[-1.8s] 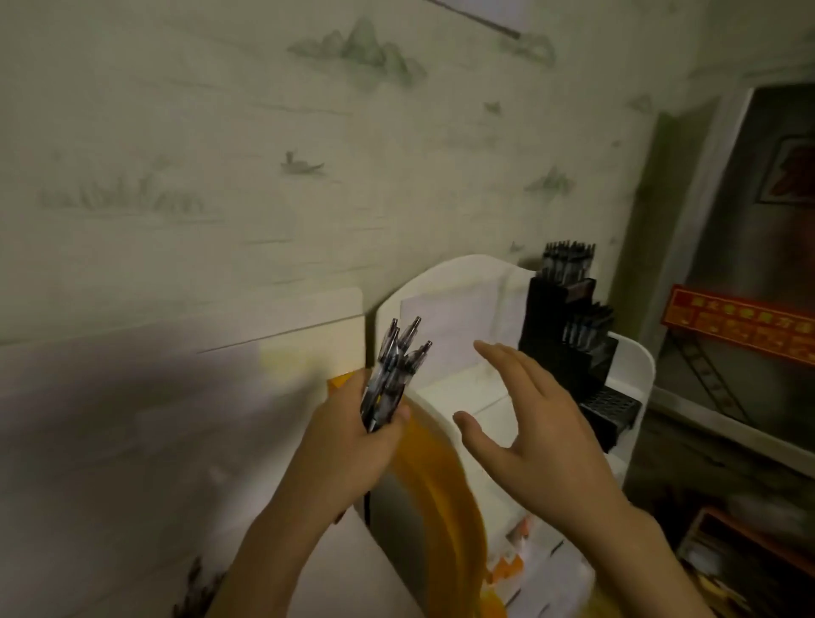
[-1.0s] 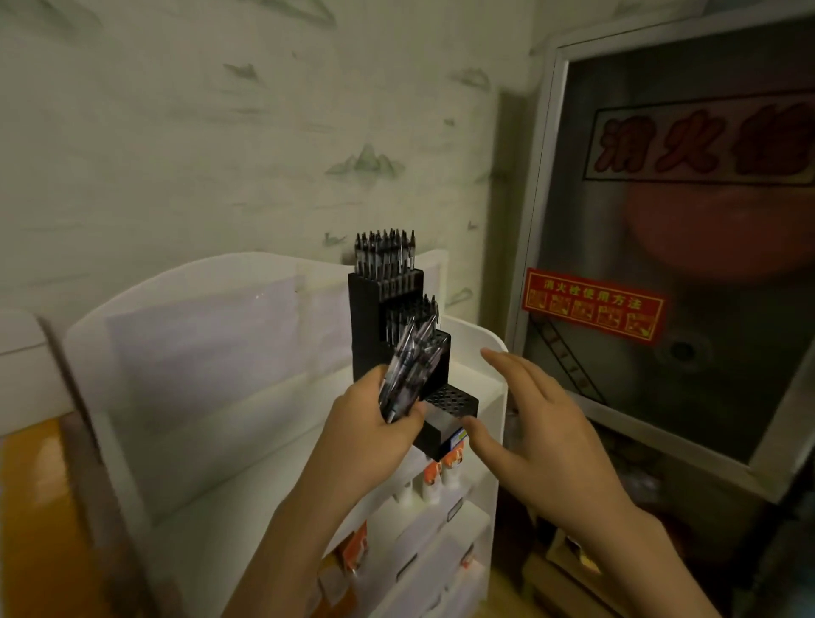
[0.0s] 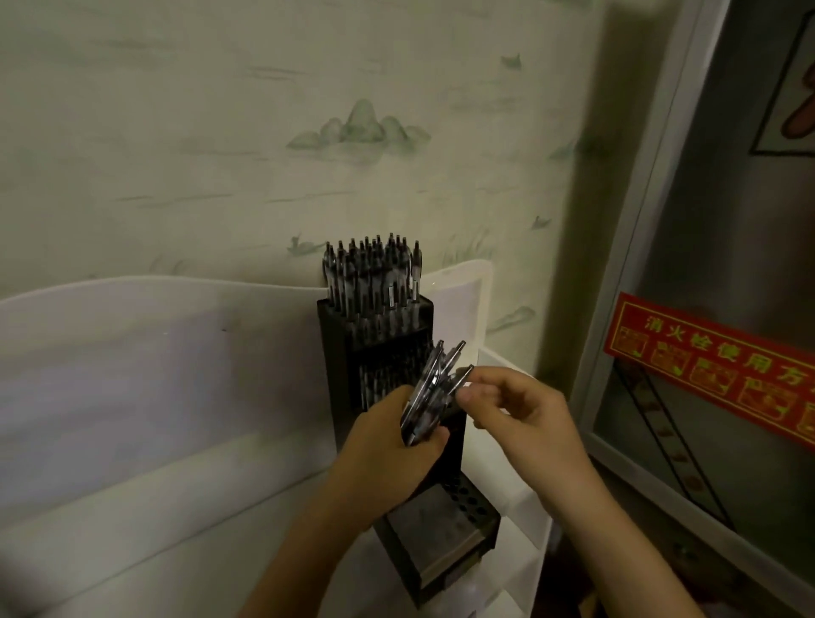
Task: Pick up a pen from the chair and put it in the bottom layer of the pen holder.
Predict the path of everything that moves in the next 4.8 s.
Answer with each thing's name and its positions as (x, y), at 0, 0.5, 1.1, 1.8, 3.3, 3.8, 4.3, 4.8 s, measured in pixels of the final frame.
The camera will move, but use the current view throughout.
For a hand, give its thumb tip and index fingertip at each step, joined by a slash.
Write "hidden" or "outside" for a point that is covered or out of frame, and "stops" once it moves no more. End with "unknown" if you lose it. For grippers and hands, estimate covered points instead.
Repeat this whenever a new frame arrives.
bunch of black pens: (430, 395) (431, 378) (407, 367) (396, 365) (388, 418) (353, 445) (344, 453) (348, 453)
black gel pen: (446, 394) (444, 360) (476, 322) (457, 359) hidden hidden hidden hidden
black gel pen: hidden hidden hidden hidden (417, 403) (416, 456) (405, 480) (400, 508)
left hand: (442, 426)/(438, 418) (447, 402)/(446, 391) (419, 387)/(414, 385) (407, 385)/(399, 386) (404, 439)/(404, 430) (370, 464)/(365, 470) (364, 470)/(357, 476) (366, 469)/(359, 476)
right hand: (461, 394)/(457, 375) (462, 367)/(459, 347) (499, 298)/(497, 292) (451, 349)/(460, 341) (433, 379)/(419, 383) (414, 453)/(416, 442) (399, 473)/(405, 466) (393, 507)/(408, 501)

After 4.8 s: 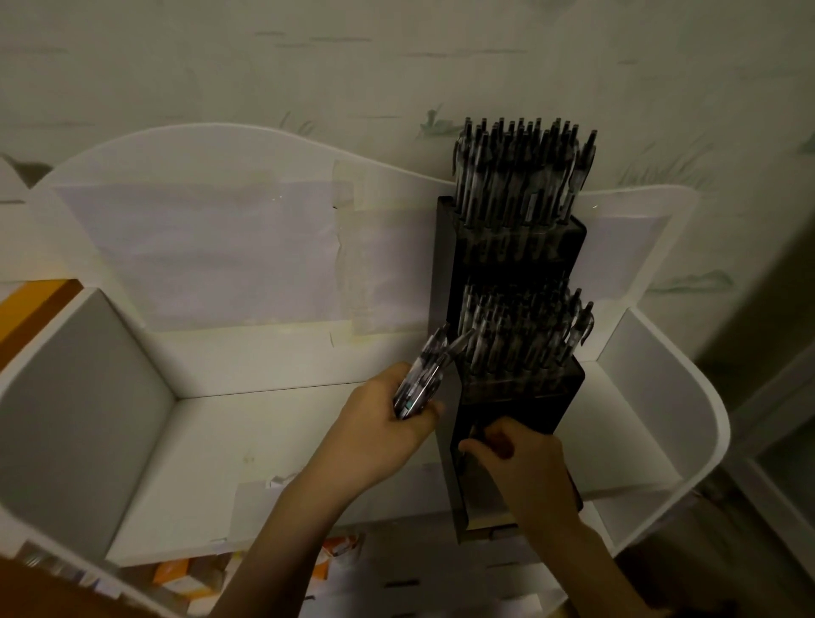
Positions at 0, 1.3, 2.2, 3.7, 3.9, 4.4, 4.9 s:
bunch of black pens: (424, 376) (434, 393) (433, 388) (464, 381) (465, 380) (467, 383) (484, 393)
black gel pen: hidden (516, 407) (483, 446) hidden hidden hidden hidden
black gel pen: hidden hidden hidden (547, 386) (520, 410) (502, 446) hidden
left hand: (439, 400)/(428, 404) (458, 415)/(442, 422) (455, 407)/(439, 418) (490, 397)/(477, 411) (490, 396)/(474, 411) (490, 399)/(471, 415) (510, 412)/(504, 418)
right hand: (460, 444)/(478, 446) (529, 395)/(529, 382) (493, 431)/(491, 423) (563, 383)/(565, 370) (530, 404)/(526, 390) (509, 433)/(508, 424) (531, 403)/(523, 389)

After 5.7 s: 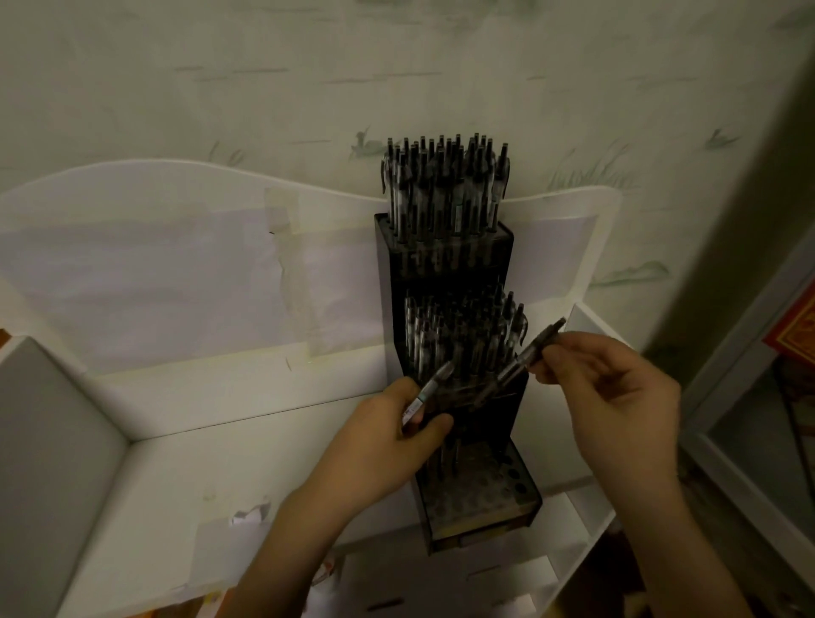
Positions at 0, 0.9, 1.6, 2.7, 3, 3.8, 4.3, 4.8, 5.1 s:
black gel pen: (520, 363) (484, 442) hidden hidden hidden hidden hidden hidden hidden
black gel pen: hidden hidden (474, 403) (499, 440) (494, 444) hidden hidden hidden hidden
left hand: (448, 413)/(417, 427) (445, 405)/(424, 430) (488, 412)/(488, 434) (463, 447)/(450, 388) (465, 459)/(448, 397) (347, 543)/(310, 465) outside unknown
right hand: (547, 357)/(544, 347) (485, 429)/(483, 419) (503, 395)/(496, 385) (503, 427)/(503, 429) (499, 433)/(501, 438) (343, 541)/(336, 446) outside unknown

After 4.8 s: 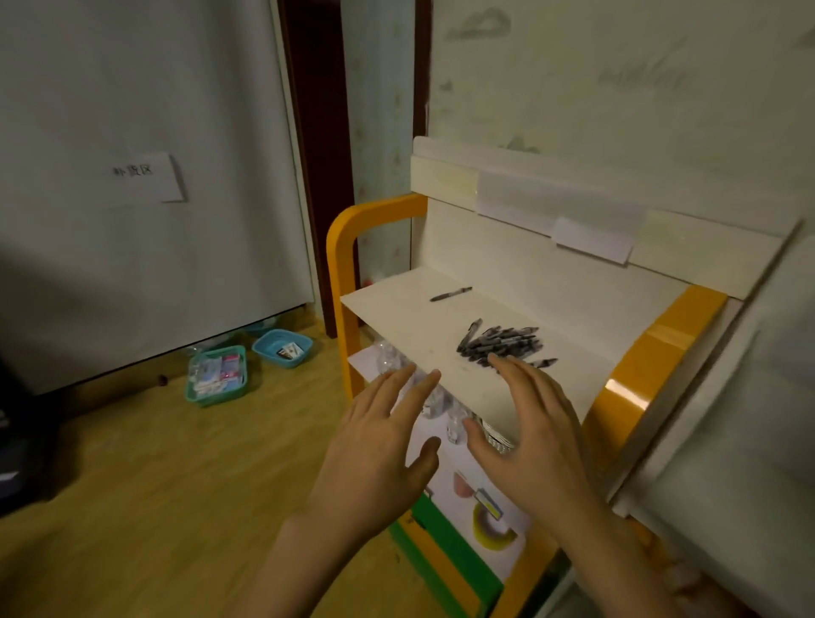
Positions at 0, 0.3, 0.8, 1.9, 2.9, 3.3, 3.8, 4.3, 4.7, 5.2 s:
bunch of black pens: (483, 342) (483, 342) (483, 342) (495, 334) (485, 323) (477, 308) (483, 265) (541, 218) (651, 220) outside
left hand: (440, 432)/(437, 362) (447, 360)/(445, 304) (475, 323)/(472, 294) (491, 352)/(481, 332) (470, 333)/(467, 333) (471, 316)/(464, 316) (487, 274)/(483, 273) (543, 232)/(537, 237) (655, 239)/(637, 247) outside
right hand: (469, 416)/(493, 352) (470, 362)/(495, 321) (502, 323)/(527, 302) (509, 327)/(535, 314) (504, 315)/(525, 302) (495, 304)/(514, 290) (505, 271)/(530, 252) (548, 229)/(587, 201) (660, 250)/(741, 215) outside

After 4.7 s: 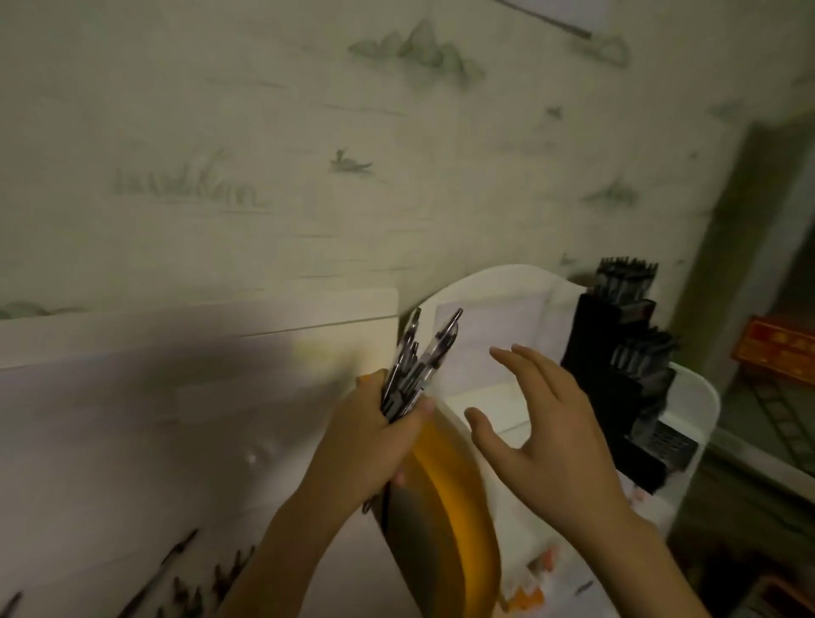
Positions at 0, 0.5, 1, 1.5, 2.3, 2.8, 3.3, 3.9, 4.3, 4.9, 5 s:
bunch of black pens: (410, 376) (710, 398) (788, 408) (721, 375) (692, 362) (674, 365) (667, 365) (660, 364) (660, 376) (650, 393) (642, 398)
black gel pen: hidden hidden hidden (745, 362) (713, 346) (745, 316) (681, 382) (671, 412) hidden hidden hidden
left hand: (429, 394)/(416, 409) (756, 425)/(747, 433) outside/(813, 428) (746, 386)/(735, 386) (712, 375)/(705, 370) (696, 375)/(686, 373) (687, 374)/(677, 371) (678, 374)/(675, 368) (678, 385)/(675, 378) (669, 402)/(662, 394) (661, 405)/(658, 399)
right hand: (468, 411)/(491, 347) (807, 458)/outside outside (773, 369)/(767, 356) (731, 339)/(727, 335) (764, 303)/(758, 301) (684, 375)/(686, 372) (667, 406)/(670, 400) (699, 368)/(689, 365) (687, 374)/(682, 365) (697, 359)/(686, 352)

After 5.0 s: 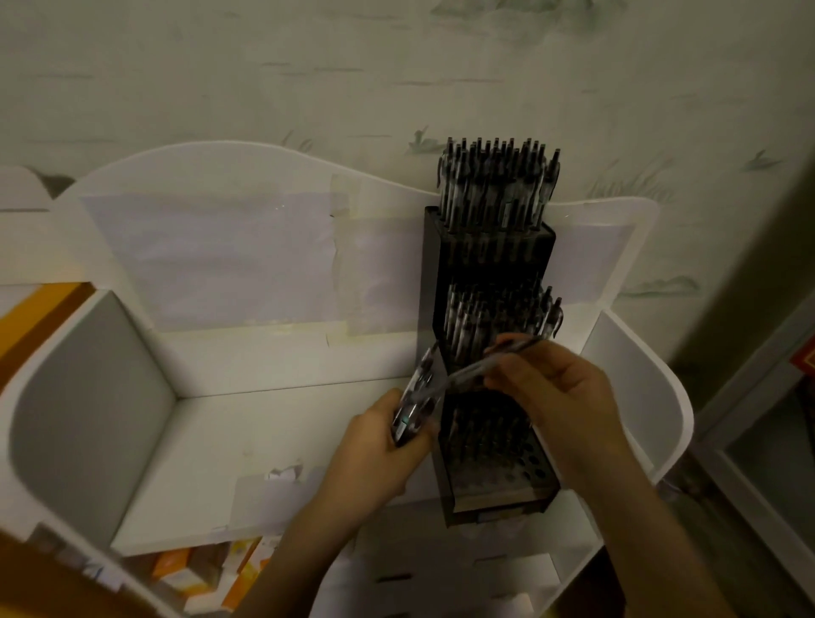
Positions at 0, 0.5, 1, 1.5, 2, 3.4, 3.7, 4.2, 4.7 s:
bunch of black pens: (415, 401) (397, 390) (398, 388) (413, 395) (427, 402) (428, 394) (449, 397) (466, 384) (435, 376)
black gel pen: (479, 368) (470, 412) (455, 440) hidden hidden hidden hidden hidden hidden
black gel pen: hidden hidden hidden hidden (445, 406) (477, 440) hidden hidden hidden
black gel pen: hidden hidden hidden hidden hidden hidden (456, 397) (475, 398) (531, 384)
left hand: (434, 422)/(430, 411) (416, 409)/(410, 403) (418, 407)/(411, 399) (432, 416)/(427, 402) (449, 425)/(443, 411) (447, 413)/(440, 411) (465, 420)/(461, 409) (484, 410)/(475, 404) (451, 392)/(445, 410)
right hand: (505, 363)/(495, 345) (472, 404)/(478, 391) (453, 437)/(464, 425) (469, 414)/(479, 400) (459, 398)/(452, 392) (479, 426)/(485, 417) (472, 397)/(473, 383) (493, 385)/(492, 378) (554, 368)/(562, 358)

